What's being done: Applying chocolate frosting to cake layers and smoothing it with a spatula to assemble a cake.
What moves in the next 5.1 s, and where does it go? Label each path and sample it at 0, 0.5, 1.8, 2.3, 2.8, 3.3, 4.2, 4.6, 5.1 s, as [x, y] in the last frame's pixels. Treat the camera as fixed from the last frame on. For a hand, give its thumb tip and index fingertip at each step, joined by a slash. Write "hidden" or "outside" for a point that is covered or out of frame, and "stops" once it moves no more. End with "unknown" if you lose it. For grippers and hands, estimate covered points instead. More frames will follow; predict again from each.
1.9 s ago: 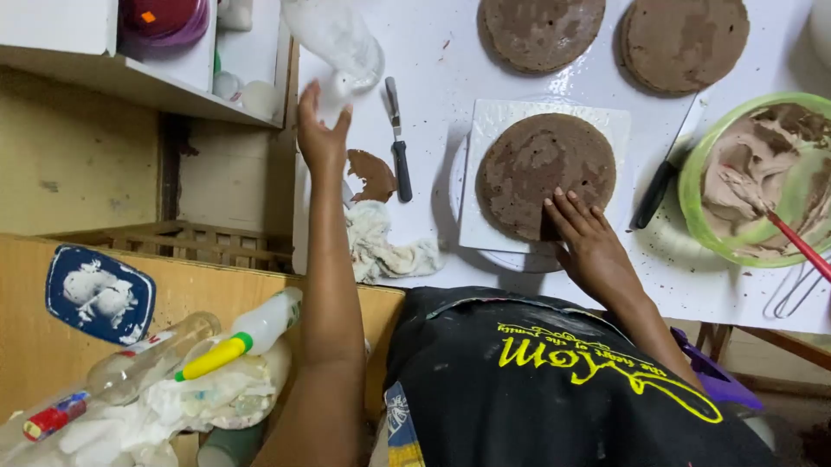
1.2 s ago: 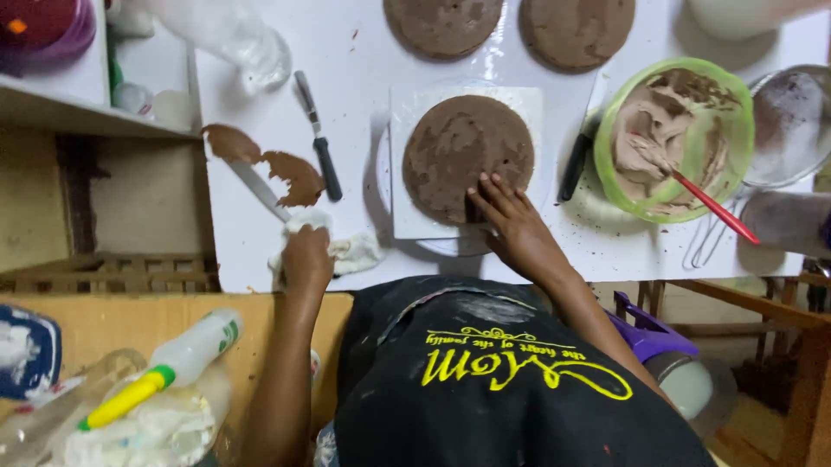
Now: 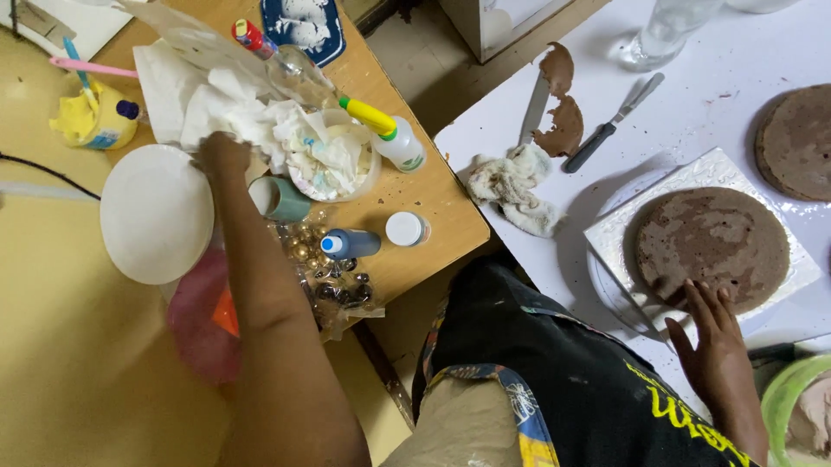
white paper towel: [223, 110] [313, 87] [732, 159] [736, 169] [646, 249] [657, 291] [713, 333] [699, 328] [775, 378]
square white cake board: [704, 249] [704, 249] [687, 250] [704, 253] [701, 248] stops
left hand: [251, 142]/[233, 142] [245, 139]/[244, 128] [639, 176]/[718, 167] [643, 175]/[702, 181] [591, 281]/[626, 271] [618, 322]/[657, 329] [687, 272]/[702, 278] [708, 302]/[757, 280] [707, 302]/[757, 281]
right hand: [669, 326]/[687, 283] [675, 341]/[705, 305] [682, 375]/[695, 343] [683, 370]/[684, 343] [684, 373]/[682, 342] [686, 375]/[680, 343] [648, 330]/[646, 313] [649, 327]/[639, 309] [748, 382]/[753, 360]

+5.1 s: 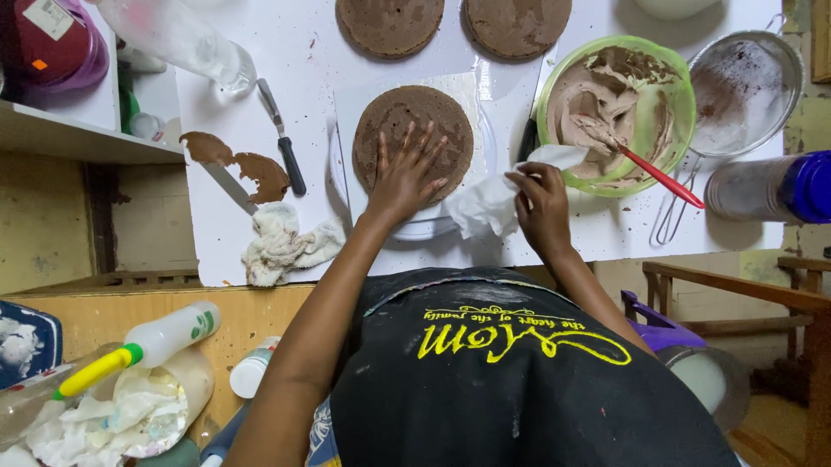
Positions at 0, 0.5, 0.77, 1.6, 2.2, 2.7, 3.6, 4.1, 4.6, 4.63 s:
white paper towel: [500, 197] [473, 202] [474, 191] [495, 157] [438, 78] [363, 77] [466, 78] [349, 145] [313, 196] [304, 189]
left hand: [448, 180]/[448, 138] [364, 192]/[329, 180] [361, 194]/[329, 185] [360, 192]/[334, 164] [358, 192]/[332, 163] [355, 192]/[328, 162] [357, 192]/[331, 161] [357, 193]/[334, 166] [321, 203]/[303, 170] [314, 194]/[294, 164]
right hand: [523, 189]/[508, 176] [473, 199]/[487, 172] [470, 179]/[481, 156] [478, 156]/[485, 131] [437, 89]/[424, 73] [368, 92]/[358, 98] [470, 88]/[465, 69] [356, 129]/[356, 122] [377, 161]/[376, 166] [424, 151]/[417, 150]

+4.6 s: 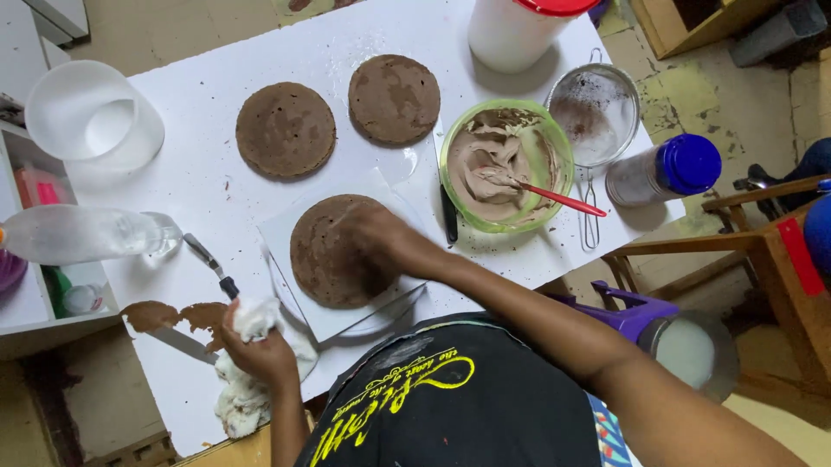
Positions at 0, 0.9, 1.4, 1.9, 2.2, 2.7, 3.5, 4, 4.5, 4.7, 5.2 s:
white paper towel: [256, 318] [245, 265] stops
long black-handled palette knife: [188, 345] [188, 345] [188, 345] [188, 345] [185, 344] [186, 337] [124, 387] [374, 268] [378, 250] [379, 263] [384, 233]
red-handled spatula: [541, 192] [509, 218] [490, 224] [415, 257] [495, 202] [529, 211] stops
left hand: [266, 321]/[237, 305] [488, 233]/[459, 206] [471, 257]/[448, 232] [290, 328]/[305, 309] [212, 364]/[203, 362] [233, 344]/[224, 357] [217, 349]/[240, 362] [300, 317]/[265, 310] [306, 307]/[270, 297] [319, 307]/[279, 296] [342, 313]/[317, 321]
right hand: [353, 249]/[347, 249] [528, 231]/[518, 223] [507, 239]/[495, 224] [450, 274]/[435, 258] [508, 232]/[505, 208] [490, 246]/[494, 247] [408, 295]/[390, 275] [436, 293]/[406, 270] [438, 280]/[412, 262] [438, 287]/[411, 272] [440, 261]/[416, 244]

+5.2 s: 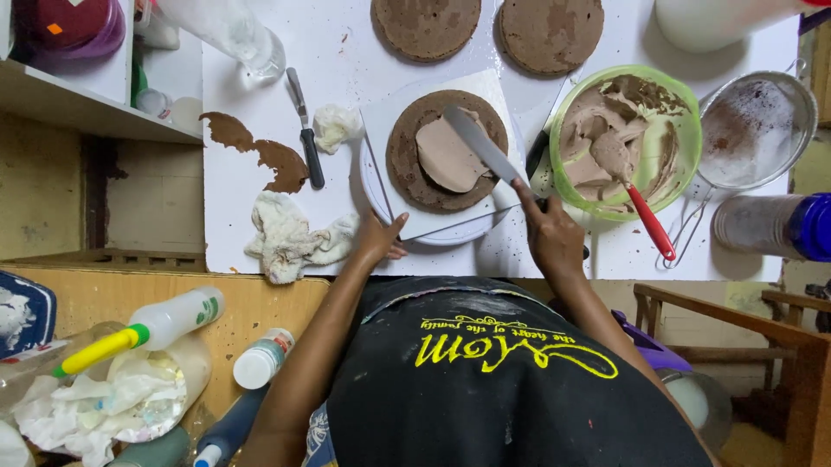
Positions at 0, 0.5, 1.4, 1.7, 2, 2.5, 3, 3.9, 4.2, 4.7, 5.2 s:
long black-handled palette knife: [491, 153] [477, 164] [478, 161] [452, 169] [475, 159] [461, 151] [497, 153] [455, 176] [423, 193] [411, 197] [619, 142]
left hand: [406, 214]/[374, 213] [416, 229]/[411, 252] [402, 228]/[397, 249] [402, 228]/[397, 246] [401, 228]/[396, 247] [395, 226]/[390, 244] [391, 224]/[386, 243] [389, 221]/[382, 241] [390, 221]/[382, 241] [393, 219]/[383, 242] [381, 101]/[386, 113]
right hand: [530, 207]/[516, 179] [508, 222]/[498, 193] [506, 224]/[498, 196] [465, 230]/[466, 210] [507, 213]/[496, 186] [491, 202]/[481, 180] [516, 210]/[511, 194] [491, 234]/[479, 206] [462, 239]/[453, 224] [454, 235]/[440, 221] [595, 192]/[620, 169]

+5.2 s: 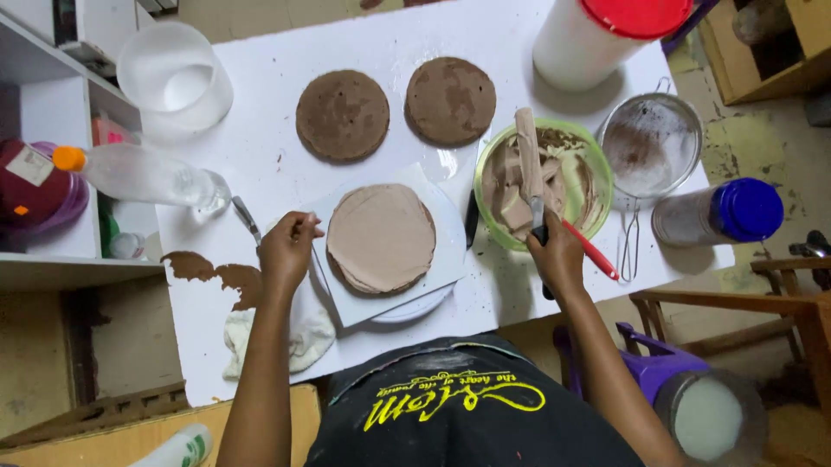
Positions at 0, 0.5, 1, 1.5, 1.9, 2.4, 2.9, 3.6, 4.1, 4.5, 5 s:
stained white cloth: [292, 335] [292, 335] [292, 335] [292, 335] [292, 335] [292, 335] [292, 335] [274, 338] [281, 325] [287, 354] [254, 348]
round chocolate cake layer: [449, 101] [454, 101] [459, 98] [462, 96] [434, 79] [385, 225] [384, 230] [383, 236] stops
left hand: [309, 215]/[318, 222] [425, 99]/[405, 115] [451, 86]/[424, 85] [450, 70]/[423, 66] [404, 67]/[375, 65] [357, 239]/[324, 216] [355, 248]/[324, 225] [295, 345]/[233, 345] [286, 353]/[256, 347] [311, 356]/[278, 332] [497, 293]/[493, 286]
right hand: [527, 237]/[542, 211] [539, 233]/[543, 201] [594, 212]/[598, 178] [506, 91]/[504, 101] [480, 72]/[481, 72] [432, 216]/[432, 196] [429, 225]/[434, 205] [459, 259]/[450, 230] [318, 328]/[294, 303] [353, 295]/[362, 302] [583, 247]/[604, 218]

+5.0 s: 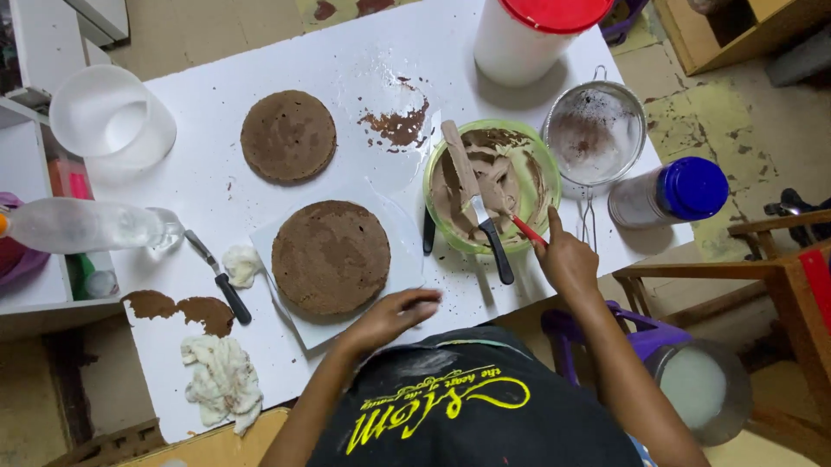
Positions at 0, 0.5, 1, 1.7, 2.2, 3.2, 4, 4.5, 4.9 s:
round chocolate cake layer: [330, 258] [330, 258] [330, 258] [330, 258] [330, 258] [330, 255] [344, 250] [345, 242] [345, 239]
square white cake board: [335, 265] [335, 265] [335, 265] [335, 265] [335, 265] [332, 262] [343, 257] [344, 252] [346, 250]
long black-handled palette knife: [476, 201] [449, 182] [444, 158] [258, 218] [231, 246] [372, 251] [372, 248] [344, 280] [369, 299]
red-handled spatula: [522, 226] [556, 191] [507, 242] [492, 227] [508, 223] [502, 231] stops
left hand: [440, 304]/[442, 295] [470, 251]/[461, 261] [467, 238]/[462, 244] [351, 307]/[352, 301] [327, 328]/[332, 341] [303, 323]/[259, 300] [302, 322]/[273, 307] [306, 320]/[281, 307] [308, 316]/[285, 306]
right hand: [534, 243]/[552, 212] [584, 206]/[579, 200] [530, 250]/[522, 240] [504, 262]/[505, 236] [515, 260]/[513, 236] [426, 301]/[407, 282] [423, 298]/[403, 276] [403, 302]/[380, 291] [425, 331]/[410, 316]

